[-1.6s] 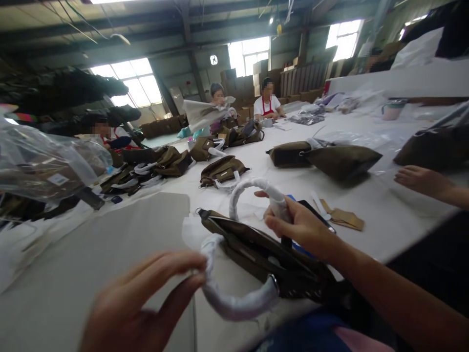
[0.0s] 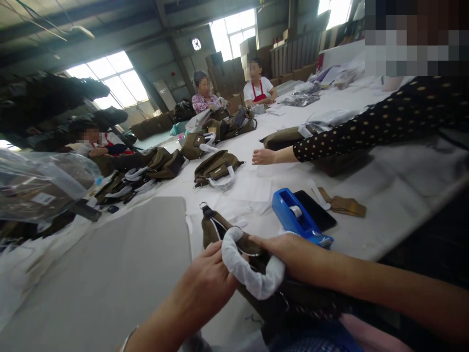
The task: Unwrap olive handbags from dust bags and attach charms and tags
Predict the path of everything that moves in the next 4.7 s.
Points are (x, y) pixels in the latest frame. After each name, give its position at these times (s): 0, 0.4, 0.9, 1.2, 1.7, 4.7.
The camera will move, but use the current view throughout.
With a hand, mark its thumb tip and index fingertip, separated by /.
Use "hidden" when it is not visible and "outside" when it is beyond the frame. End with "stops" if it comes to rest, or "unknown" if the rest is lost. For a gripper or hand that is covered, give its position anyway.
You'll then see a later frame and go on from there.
olive handbag with white-wrapped handles: (267, 284) (243, 286) (243, 286) (246, 292) (253, 296) (241, 271)
left hand: (244, 268)/(247, 269) (221, 351)/(236, 350) (249, 323)/(264, 328) (228, 266)/(231, 258) (239, 258)/(246, 272) (239, 316)/(249, 314)

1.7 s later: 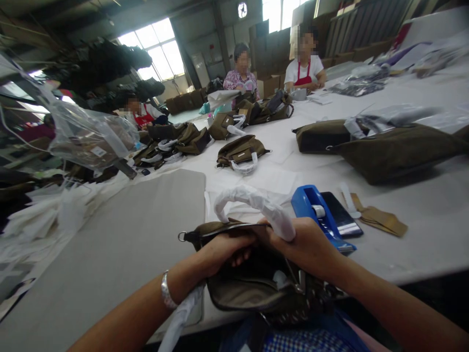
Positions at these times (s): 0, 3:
olive handbag with white-wrapped handles: (258, 272) (250, 249)
left hand: (251, 237)/(254, 252) (241, 284)/(250, 286)
right hand: (274, 233)/(268, 238) (270, 203)/(270, 204)

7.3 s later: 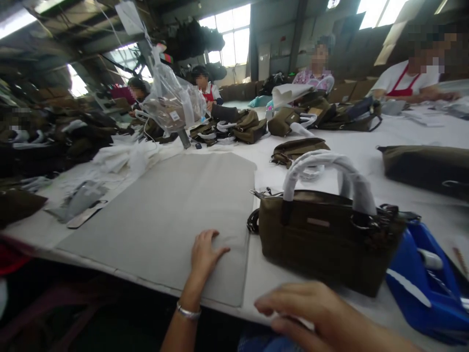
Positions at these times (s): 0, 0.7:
large grey stuffing paper sheet: (176, 217) (171, 234)
left hand: (226, 248)/(219, 236) (236, 250)/(239, 252)
right hand: (261, 308)/(246, 297) (231, 208)/(223, 221)

